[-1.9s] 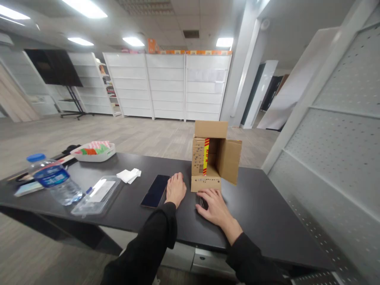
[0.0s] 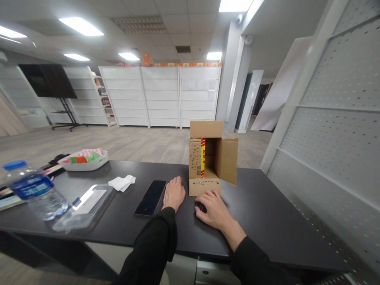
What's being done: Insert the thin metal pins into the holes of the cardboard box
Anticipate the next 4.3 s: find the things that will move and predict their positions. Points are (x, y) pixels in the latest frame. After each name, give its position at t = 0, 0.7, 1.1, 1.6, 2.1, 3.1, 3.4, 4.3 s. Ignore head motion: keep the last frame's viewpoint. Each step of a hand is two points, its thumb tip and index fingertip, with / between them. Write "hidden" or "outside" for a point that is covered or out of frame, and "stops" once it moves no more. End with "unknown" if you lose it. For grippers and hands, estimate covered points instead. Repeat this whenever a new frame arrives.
thin metal pin: (196, 204) (204, 186) (207, 181) (207, 181) (205, 181) stops
right hand: (197, 208)/(195, 204) (207, 187)/(203, 186) (211, 180)/(207, 179) (211, 180)/(207, 179) (208, 181)/(205, 180) (207, 182)/(205, 183) stops

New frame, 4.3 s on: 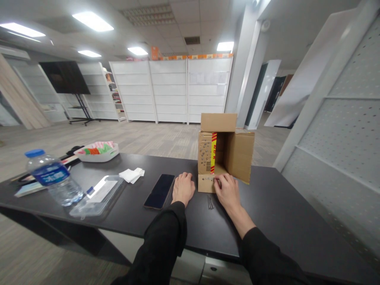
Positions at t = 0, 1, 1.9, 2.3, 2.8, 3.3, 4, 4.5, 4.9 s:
thin metal pin: (208, 203) (208, 203) (208, 203) (208, 203) (208, 200) (212, 190) (221, 178) stops
right hand: (217, 181)/(215, 181) (212, 210)/(206, 197) (212, 210)/(207, 196) (211, 209)/(207, 197) (210, 205)/(208, 198) (212, 192)/(211, 194) (223, 179)/(220, 179) stops

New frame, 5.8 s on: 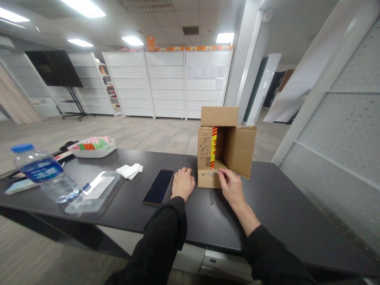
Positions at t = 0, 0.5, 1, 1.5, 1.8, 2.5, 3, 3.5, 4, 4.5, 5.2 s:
right hand: (219, 172)/(217, 172) (218, 173)/(216, 173) (218, 174)/(216, 174) (219, 175)/(217, 175) (220, 175)/(217, 174) (219, 175)/(216, 175) (219, 176)/(216, 176) (213, 192)/(206, 188) (208, 192)/(205, 189) (209, 192)/(208, 191) (207, 203)/(207, 191)

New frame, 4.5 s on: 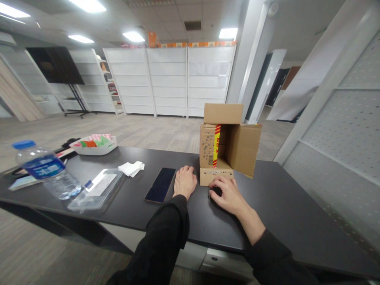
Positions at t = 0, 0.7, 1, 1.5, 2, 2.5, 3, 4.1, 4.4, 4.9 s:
thin metal pin: (210, 195) (209, 194) (209, 194) (208, 193) (211, 186) (223, 174) (224, 172) (221, 171) stops
right hand: (211, 191)/(210, 190) (209, 202)/(209, 190) (210, 202)/(208, 189) (209, 199)/(207, 190) (212, 186)/(210, 189) (226, 173)/(222, 174) (229, 171)/(224, 170) (224, 171)/(222, 172) (223, 173)/(222, 173) (224, 175)/(221, 174)

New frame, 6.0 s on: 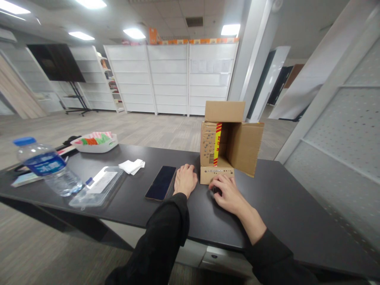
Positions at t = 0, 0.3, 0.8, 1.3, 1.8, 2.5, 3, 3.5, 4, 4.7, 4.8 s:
thin metal pin: (214, 193) (212, 193) (213, 188) (214, 182) (230, 171) (228, 170) (227, 170) (226, 170) stops
right hand: (219, 194)/(211, 190) (216, 195)/(209, 195) (214, 194)/(211, 197) (216, 184)/(215, 184) (229, 170)/(231, 167) (230, 170)/(232, 169) (229, 170)/(230, 170) (228, 172)/(227, 171) (226, 172)/(225, 172) stops

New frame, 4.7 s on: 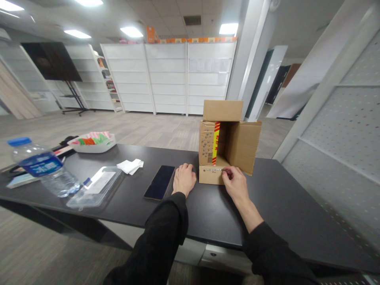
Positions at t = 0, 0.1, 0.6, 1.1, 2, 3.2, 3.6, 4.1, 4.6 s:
right hand: (225, 172)/(223, 171) (225, 172)/(223, 172) (225, 172)/(223, 172) (224, 173)/(222, 172) (217, 177)/(213, 169) (211, 171)/(208, 169) stops

